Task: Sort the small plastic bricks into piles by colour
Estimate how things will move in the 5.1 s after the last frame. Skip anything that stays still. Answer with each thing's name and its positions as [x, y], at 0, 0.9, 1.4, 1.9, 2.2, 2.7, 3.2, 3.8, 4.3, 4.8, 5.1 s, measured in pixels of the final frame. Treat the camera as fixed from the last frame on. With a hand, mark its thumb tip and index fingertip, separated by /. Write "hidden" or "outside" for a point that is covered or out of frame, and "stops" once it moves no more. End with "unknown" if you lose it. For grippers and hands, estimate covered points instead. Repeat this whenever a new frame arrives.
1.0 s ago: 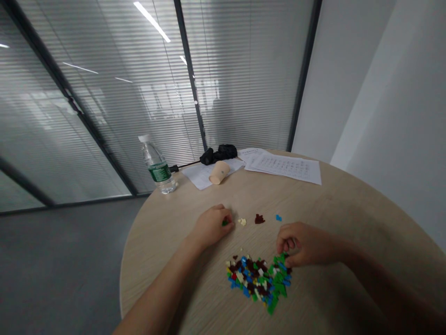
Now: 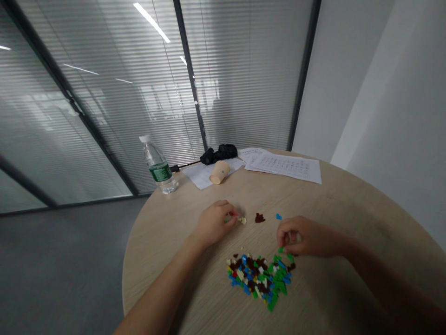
small green brick: [281, 250] [258, 234] [224, 221] [224, 221] hidden hidden hidden hidden hidden hidden hidden
small brown brick: hidden hidden hidden hidden hidden hidden [281, 250] [271, 233] [259, 230] [263, 213] [261, 214]
left hand: [236, 218]/[237, 220] [255, 233]/[255, 238] [219, 217]/[218, 220] [220, 218]/[216, 221] [229, 221]/[228, 218] [230, 225]/[231, 225] [229, 224]/[230, 225] [251, 228]/[251, 229] [258, 233]/[255, 235] [252, 223]/[253, 218] [250, 226]/[250, 227]
right hand: [286, 249]/[282, 250] [261, 234]/[260, 239] [268, 228]/[263, 230] [269, 228]/[264, 231] [273, 228]/[271, 232] [294, 249]/[294, 254] [287, 248]/[280, 250] [275, 236]/[273, 238] [263, 230]/[258, 231] [266, 214]/[263, 217] [264, 213]/[261, 215]

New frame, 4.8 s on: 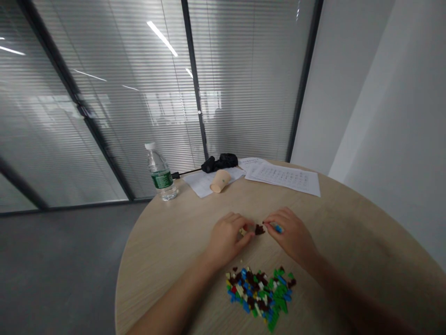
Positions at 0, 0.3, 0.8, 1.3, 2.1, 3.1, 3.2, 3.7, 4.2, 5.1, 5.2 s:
small green brick: hidden hidden hidden [257, 269] [243, 238] [223, 230] hidden hidden hidden hidden hidden
small brown brick: hidden hidden hidden hidden [282, 269] [282, 269] [282, 269] [282, 269] [280, 269] [280, 259] [276, 247]
left hand: [252, 235]/[254, 230] [250, 238]/[250, 239] [255, 246]/[257, 249] [259, 268]/[261, 270] [239, 239]/[240, 242] [221, 226]/[226, 227] [222, 227]/[227, 230] [225, 233]/[227, 232] stops
right hand: [267, 225]/[264, 228] [264, 224]/[262, 227] [265, 224]/[261, 227] [268, 226]/[264, 226] [269, 230]/[265, 231] [271, 235]/[269, 240] [271, 236]/[269, 240] [276, 246]/[275, 252] [289, 269]/[281, 274] [285, 258]/[281, 263] [281, 247]/[278, 251]

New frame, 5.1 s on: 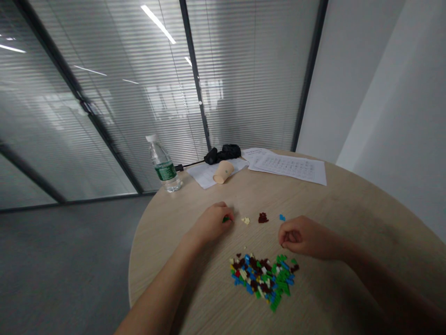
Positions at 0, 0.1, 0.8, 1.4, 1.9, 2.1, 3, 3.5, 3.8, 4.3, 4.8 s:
small brown brick: [282, 246] [279, 235] [261, 216] hidden hidden hidden hidden hidden hidden hidden hidden
small cream brick: hidden hidden hidden hidden hidden hidden hidden hidden hidden [249, 255] [258, 239]
left hand: [228, 222]/[232, 224] [230, 221]/[232, 222] [242, 223]/[245, 224] [234, 223]/[232, 219] [233, 221]/[234, 221] [239, 227]/[241, 228] [239, 221]/[241, 224] [240, 220]/[239, 220] [241, 224]/[238, 223] [241, 220]/[240, 220] [253, 230]/[252, 230]
right hand: [287, 245]/[283, 249] [283, 234]/[280, 239] [264, 213]/[262, 216] [267, 214]/[263, 216] [271, 218]/[270, 223] [271, 217]/[269, 221] [272, 218]/[270, 224] [271, 219]/[270, 225] [270, 222]/[268, 227] [254, 256]/[248, 260] [261, 240]/[260, 244]

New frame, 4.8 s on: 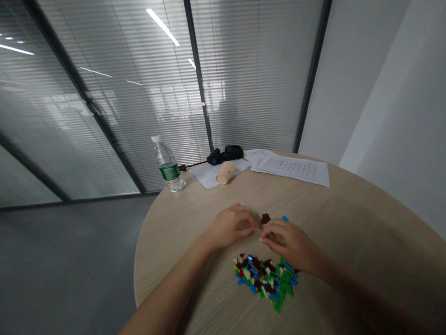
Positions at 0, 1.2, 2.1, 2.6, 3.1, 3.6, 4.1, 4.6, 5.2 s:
small cream brick: [261, 239] [246, 221] hidden hidden hidden hidden hidden hidden hidden
small brown brick: hidden hidden hidden hidden hidden [266, 261] [272, 229] [268, 218] [269, 217]
left hand: [256, 230]/[255, 231] [243, 225]/[242, 224] [245, 224]/[246, 219] [251, 226]/[253, 221] [251, 223]/[253, 219] [253, 225]/[255, 221] [255, 227]/[257, 226] [254, 225]/[258, 226] [258, 235]/[261, 236]
right hand: [264, 240]/[263, 245] [269, 223]/[269, 230] [274, 236]/[273, 241] [277, 237]/[275, 242] [270, 260]/[266, 264] [272, 259]/[271, 264] [277, 232]/[274, 234] [274, 218]/[269, 220] [275, 218]/[272, 219]

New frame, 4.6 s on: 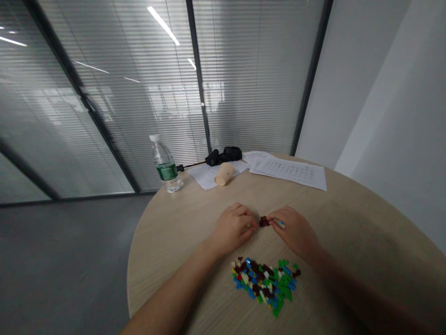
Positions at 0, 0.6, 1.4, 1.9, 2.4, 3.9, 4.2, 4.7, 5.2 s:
small green brick: hidden hidden [265, 266] [266, 268] [233, 227] hidden hidden hidden hidden
small green brick: hidden hidden hidden hidden hidden [281, 262] [282, 262] [283, 259] [283, 251]
left hand: [253, 228]/[256, 229] [257, 238]/[260, 240] [260, 271]/[262, 272] [261, 271]/[266, 274] [230, 230]/[233, 231] [234, 226]/[234, 225] [230, 224]/[232, 225] [235, 218]/[238, 220] [248, 223]/[250, 226]
right hand: [272, 221]/[267, 223] [274, 221]/[270, 222] [277, 227]/[273, 231] [275, 228]/[272, 231] [276, 229]/[273, 232] [291, 264]/[283, 266] [291, 264]/[285, 265] [291, 260]/[284, 263] [288, 251]/[287, 253]

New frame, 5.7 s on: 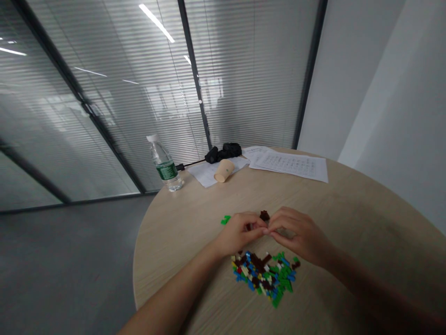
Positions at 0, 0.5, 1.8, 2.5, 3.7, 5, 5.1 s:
small green brick: [267, 230] [228, 217] hidden hidden hidden hidden hidden
long brown brick: [267, 259] [267, 259] [266, 258] [271, 217] [266, 218] hidden hidden
left hand: [268, 232]/[267, 235] [229, 214]/[229, 217] [228, 220]/[230, 218] [237, 219]/[238, 217] [252, 241]/[253, 240] [236, 225]/[236, 228] [232, 226]/[234, 229]
right hand: [271, 231]/[270, 235] [275, 225]/[272, 229] [271, 258]/[264, 260] [275, 219]/[272, 221] [268, 242]/[268, 245] [263, 231]/[263, 223] [263, 233]/[262, 225]

